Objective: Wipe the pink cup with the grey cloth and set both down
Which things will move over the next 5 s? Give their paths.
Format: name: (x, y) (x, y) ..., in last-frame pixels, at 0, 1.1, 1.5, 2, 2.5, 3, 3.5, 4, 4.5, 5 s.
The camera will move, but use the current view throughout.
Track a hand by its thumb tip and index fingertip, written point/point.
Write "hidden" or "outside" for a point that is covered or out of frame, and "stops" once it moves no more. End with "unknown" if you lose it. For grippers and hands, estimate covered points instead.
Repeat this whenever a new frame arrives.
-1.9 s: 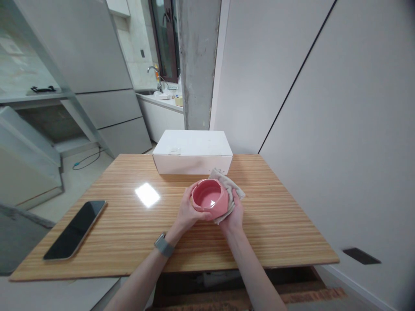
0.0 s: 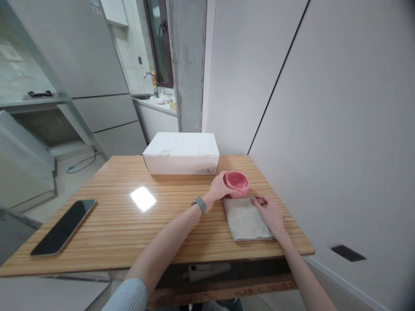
left hand: (240, 195)/(232, 173) (172, 224)/(170, 233) (173, 224)/(171, 235) (173, 224)/(170, 235) (173, 224)/(170, 234) (173, 226)/(170, 238) (173, 226)/(170, 238) (173, 225)/(171, 237) (174, 226)/(171, 237) (222, 206)/(217, 187)
right hand: (253, 199)/(254, 198) (197, 222)/(198, 230) (199, 227)/(200, 235) (200, 227)/(201, 235) (199, 227)/(201, 236) (200, 227)/(200, 236) (200, 227)/(200, 236) (200, 227)/(201, 236) (200, 228)/(200, 236) (203, 233)/(203, 243)

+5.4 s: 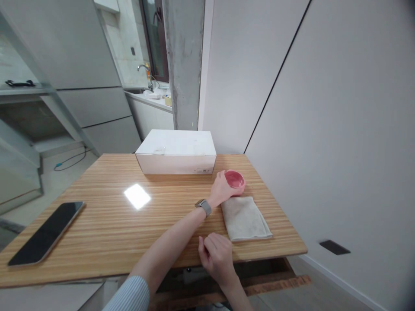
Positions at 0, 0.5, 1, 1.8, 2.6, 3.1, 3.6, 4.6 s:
pink cup: (234, 182) (180, 182) (142, 181) stops
grey cloth: (244, 218) (244, 218) (244, 218) (236, 221) (119, 231) (103, 228) stops
left hand: (246, 191)/(230, 171) (185, 186)/(173, 170) (148, 183)/(133, 174) (204, 218)/(206, 205) (106, 234)/(110, 220) (165, 228)/(165, 233) (178, 229)/(176, 236) (177, 229)/(176, 236)
right hand: (202, 238)/(204, 253) (202, 239)/(204, 253) (208, 236)/(209, 244) (226, 236)/(225, 232) (226, 245)/(222, 237) (203, 228)/(203, 235) (197, 227)/(198, 237) (197, 228)/(198, 237)

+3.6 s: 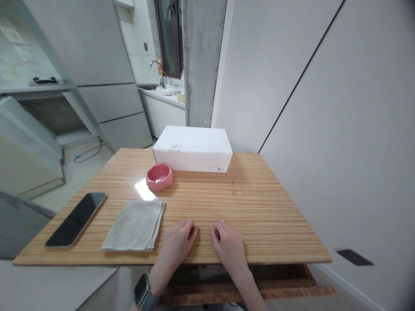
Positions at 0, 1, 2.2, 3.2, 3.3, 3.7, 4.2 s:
pink cup: (160, 177) (160, 177) (160, 177) (160, 176) (160, 176) (191, 178) hidden
left hand: (194, 227)/(192, 233) (193, 226)/(192, 233) (194, 227)/(192, 234) (169, 180)/(152, 166) (169, 180)/(153, 167) (198, 184)/(189, 168) unknown

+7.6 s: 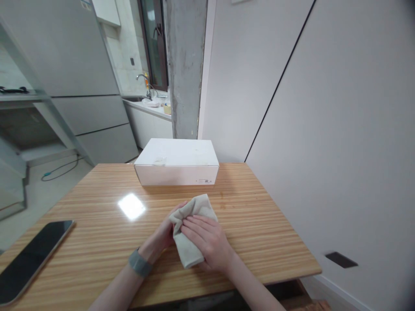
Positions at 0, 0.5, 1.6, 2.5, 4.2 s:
pink cup: hidden (186, 231) (194, 210) (192, 215) hidden
grey cloth: (193, 226) (199, 220) (207, 214) (205, 217) (203, 227)
left hand: (186, 204)/(194, 214) (192, 205)/(195, 210) (190, 207)/(198, 200) (190, 207)/(197, 201) unknown
right hand: (190, 256)/(178, 228) (194, 239)/(186, 224) (200, 229)/(194, 212) (198, 232)/(191, 215) (196, 244)/(188, 224)

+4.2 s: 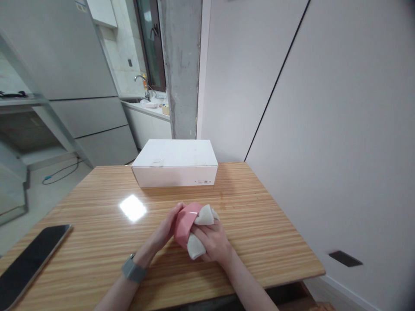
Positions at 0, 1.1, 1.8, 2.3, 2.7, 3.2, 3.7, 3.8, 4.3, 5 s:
pink cup: hidden (191, 223) (190, 223) (190, 223) (195, 215) (189, 221) (192, 208) (187, 208) (192, 220) (192, 208)
grey cloth: (202, 229) (204, 225) (203, 224) (204, 225) (209, 220) (201, 227) (208, 213) (208, 208) (211, 202) (212, 211)
right hand: (194, 246)/(186, 226) (198, 241)/(192, 225) (197, 241)/(190, 224) (198, 242)/(191, 225) (202, 233)/(194, 221) (195, 244)/(187, 224) (203, 222)/(194, 217) (208, 213)/(202, 209) (212, 199)/(206, 198) (213, 200)/(202, 195)

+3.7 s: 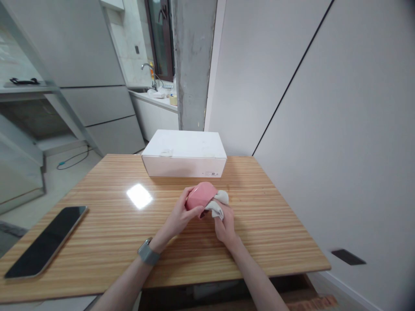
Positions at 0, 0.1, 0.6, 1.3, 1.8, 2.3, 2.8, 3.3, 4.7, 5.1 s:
pink cup: (201, 198) (197, 197) (201, 210) (201, 198) (203, 200) (206, 198) (202, 201) (206, 200) (198, 196) (208, 204)
grey cloth: (217, 204) (217, 199) (220, 194) (220, 203) (222, 204) (225, 199) (221, 201) (226, 202) (218, 200) (228, 201)
left hand: (203, 205)/(199, 189) (198, 198)/(195, 188) (188, 191)/(199, 194) (187, 192)/(188, 183) (207, 213)/(194, 183) (201, 202)/(196, 184) (206, 211)/(194, 185) (203, 208)/(192, 182) (206, 206)/(189, 182) (206, 217)/(196, 184)
right hand: (212, 212)/(203, 206) (217, 204)/(210, 200) (221, 191)/(214, 189) (222, 192)/(210, 187) (223, 191)/(213, 187) (227, 193)/(220, 186) (222, 192)/(212, 188) (228, 192)/(217, 187) (222, 194)/(214, 187) (229, 193)/(218, 190)

